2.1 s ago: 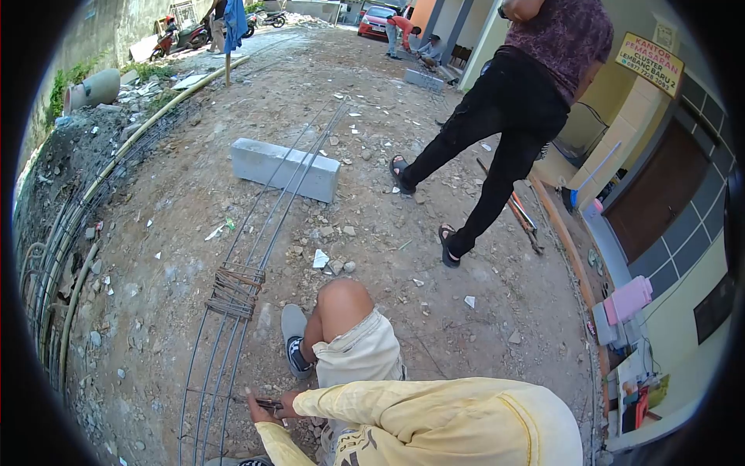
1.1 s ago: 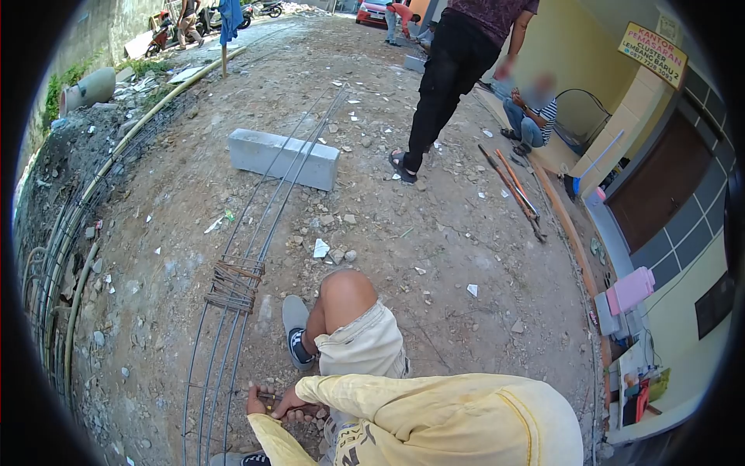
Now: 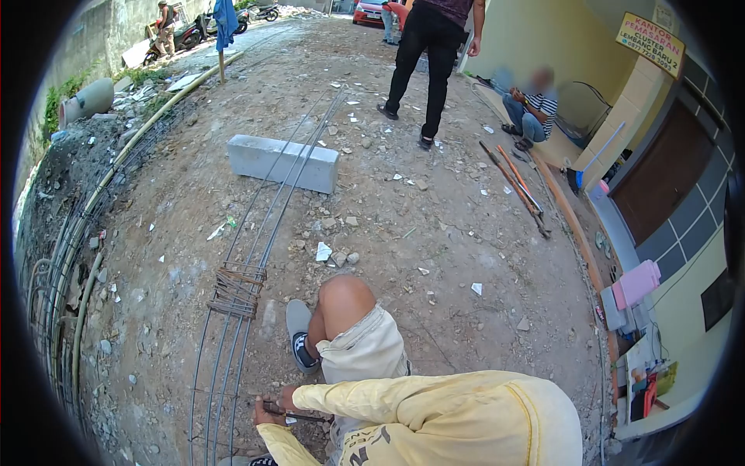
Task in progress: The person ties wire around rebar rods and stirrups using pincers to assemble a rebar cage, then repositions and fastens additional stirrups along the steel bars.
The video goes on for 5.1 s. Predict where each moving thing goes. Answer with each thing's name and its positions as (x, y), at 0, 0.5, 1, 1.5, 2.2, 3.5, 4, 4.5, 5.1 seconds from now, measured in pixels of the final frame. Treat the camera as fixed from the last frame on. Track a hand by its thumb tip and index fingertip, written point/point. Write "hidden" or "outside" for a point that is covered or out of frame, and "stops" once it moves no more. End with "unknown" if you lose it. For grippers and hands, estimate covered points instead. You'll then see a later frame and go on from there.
steel pincers: (286, 412) (277, 382) (222, 367) (126, 233) (150, 241) (240, 366) (265, 399) (264, 401) (271, 407)
left hand: (256, 398)/(262, 397) (252, 400)/(257, 398) (247, 392)/(249, 388) (248, 400)/(254, 398) (259, 402)/(262, 398) (248, 406)/(251, 403) stops
right hand: (278, 406)/(283, 404) (277, 391)/(287, 393) (241, 382)/(244, 376) (148, 266)/(143, 268) (166, 266)/(172, 279) (251, 381)/(250, 374) (282, 407)/(281, 402) (277, 407)/(276, 400) (266, 406)/(282, 414)

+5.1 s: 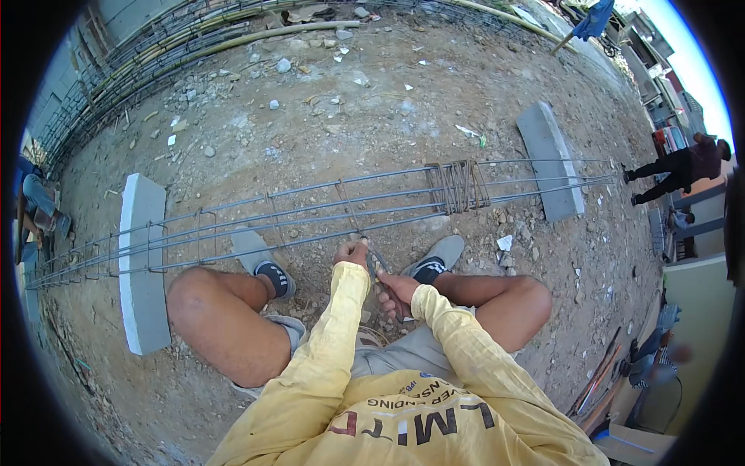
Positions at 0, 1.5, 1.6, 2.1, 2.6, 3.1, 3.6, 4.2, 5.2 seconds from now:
steel pincers: (382, 277) (391, 259) (391, 256) (410, 250) (373, 219) (435, 179) (444, 129) (315, 139) (375, 103)
thin tie wire: (361, 238) (359, 232) (358, 227) (342, 212) (297, 205) (295, 185) (312, 157) (288, 163) (349, 130)
left hand: (364, 242)/(362, 246) (336, 219)/(341, 212) (329, 217)/(336, 211) (296, 212)/(303, 205) (236, 204)/(242, 194) (151, 186)/(154, 173) (144, 161)/(151, 146) (187, 140)/(193, 129) (271, 129)/(285, 122)
right hand: (379, 271)/(379, 291) (371, 280)/(373, 279) (372, 283)/(375, 276) (386, 261)/(395, 249) (376, 248)/(373, 237) (399, 212)/(394, 186) (448, 141)/(442, 130) (314, 174)/(324, 162) (393, 127)/(396, 115)

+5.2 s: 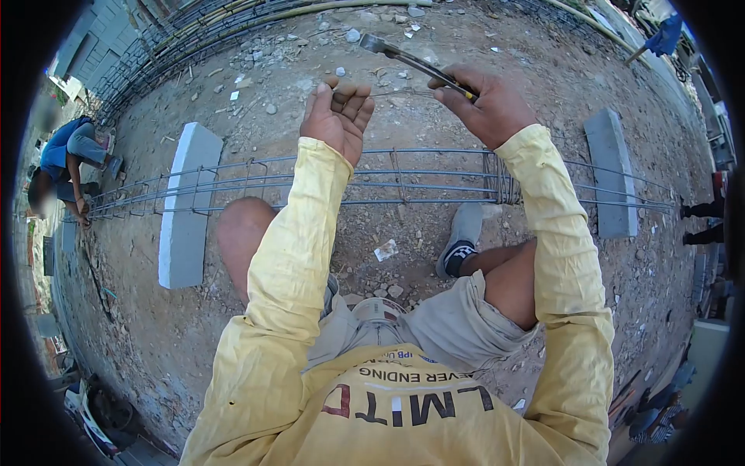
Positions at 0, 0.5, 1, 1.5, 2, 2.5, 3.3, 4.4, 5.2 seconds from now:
steel pincers: (425, 68) (488, 136) (479, 156) (454, 163) (433, 165) (423, 162) (420, 154) stops
thin tie wire: (398, 93) (440, 161) (439, 164) (422, 159) (411, 157) (407, 151) (405, 151) (405, 150) (402, 157)
left hand: (322, 85)/(336, 80) (399, 164)/(395, 157) (403, 165)/(398, 160) (401, 148)/(397, 149) (407, 151)/(404, 150) (408, 150)/(409, 146) (405, 148)/(404, 145) (405, 141)/(403, 149) (395, 168)/(384, 155)
right hand: (441, 94)/(447, 83) (505, 160)/(506, 153) (496, 177)/(497, 172) (456, 183)/(460, 185) (430, 182)/(433, 186) (415, 170)/(418, 176) (407, 154)/(412, 171) stops

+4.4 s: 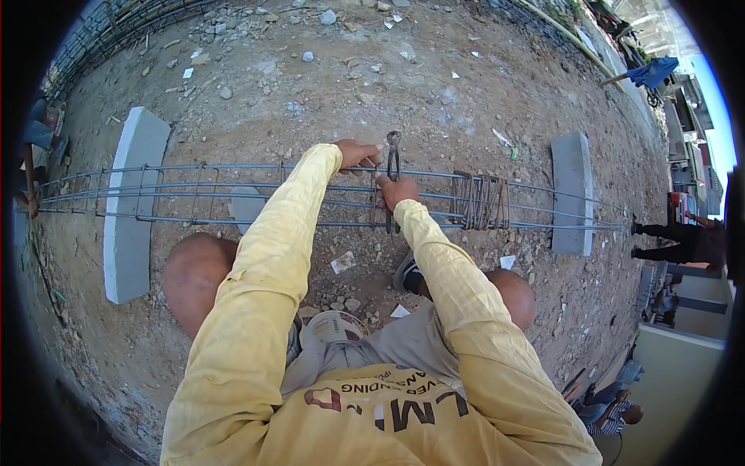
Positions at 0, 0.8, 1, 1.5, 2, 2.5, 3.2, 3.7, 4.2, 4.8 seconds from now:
steel pincers: (393, 172) (394, 172) (393, 172) (393, 172) (394, 171) (396, 175) (382, 148) (372, 111) (355, 126) (387, 116)
left hand: (381, 157)/(375, 164) (365, 185)/(352, 166) (370, 180)/(354, 169) (368, 175)/(354, 174) (372, 172)/(368, 163) (369, 170)/(374, 162) (365, 172)/(376, 165) (372, 172)/(374, 166) (378, 174)/(374, 166) (376, 168)/(375, 166)
right hand: (377, 175)/(384, 193) (377, 175)/(382, 193) (377, 174)/(382, 192) (376, 175)/(382, 193) (375, 174)/(384, 193) (381, 182)/(385, 189) (396, 170)/(408, 165) (374, 137)/(383, 140) (373, 149)/(384, 141) (391, 138)/(403, 137)

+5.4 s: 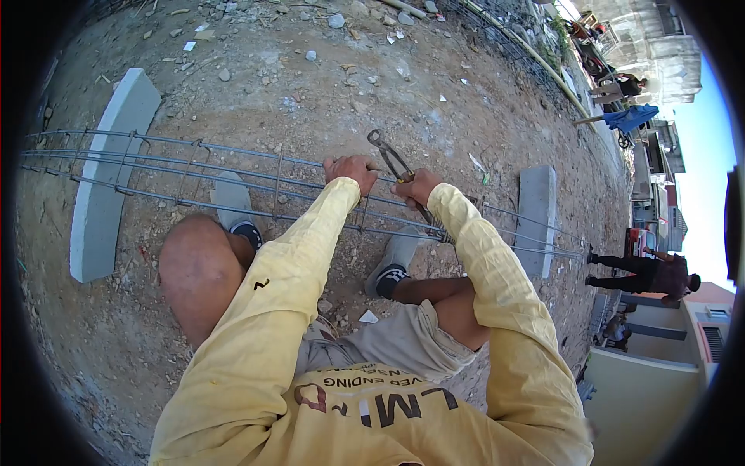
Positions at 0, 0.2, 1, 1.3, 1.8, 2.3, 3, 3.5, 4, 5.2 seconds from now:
steel pincers: (399, 169) (417, 160) (414, 153) (411, 156) (410, 158) (407, 170) (409, 168) (413, 171) (414, 191) (430, 206)
left hand: (377, 176)/(372, 172) (375, 177)/(372, 172) (365, 181)/(369, 171) (365, 180)/(368, 172) (365, 180)/(368, 173) (364, 179)/(368, 172) (364, 179)/(369, 173) (362, 168)/(365, 153) (396, 179)/(416, 199) (401, 173)/(416, 186)
right hand: (396, 188)/(407, 197) (419, 174)/(426, 178) (433, 156)/(413, 140) (431, 154)/(411, 143) (435, 155)/(414, 148) (431, 178)/(429, 164) (430, 183)/(427, 154) (427, 182)/(439, 166) (423, 176)/(436, 209) (434, 227)/(447, 193)

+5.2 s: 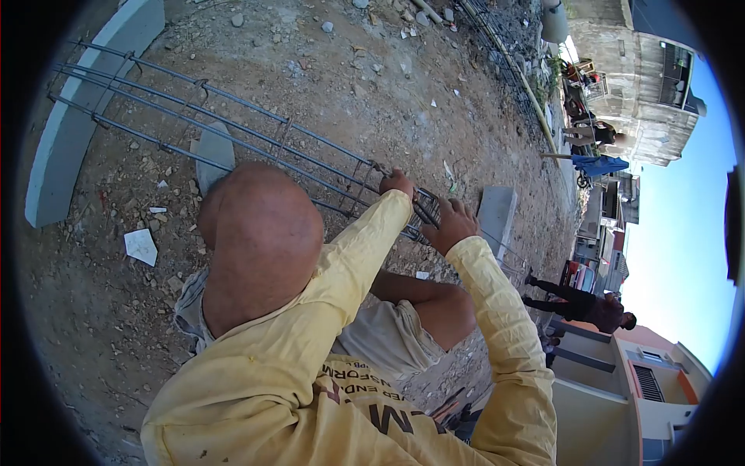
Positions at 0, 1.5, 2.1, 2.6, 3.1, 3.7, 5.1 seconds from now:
steel pincers: (421, 206) (414, 191) (419, 195) (417, 194) (418, 191) (421, 198) (414, 198)
right hand: (430, 227)/(446, 199) (415, 221)/(431, 219) (430, 206)/(434, 196) (415, 212)/(423, 226) (430, 204)/(435, 199) (427, 218)/(435, 198) (408, 221)/(415, 228)

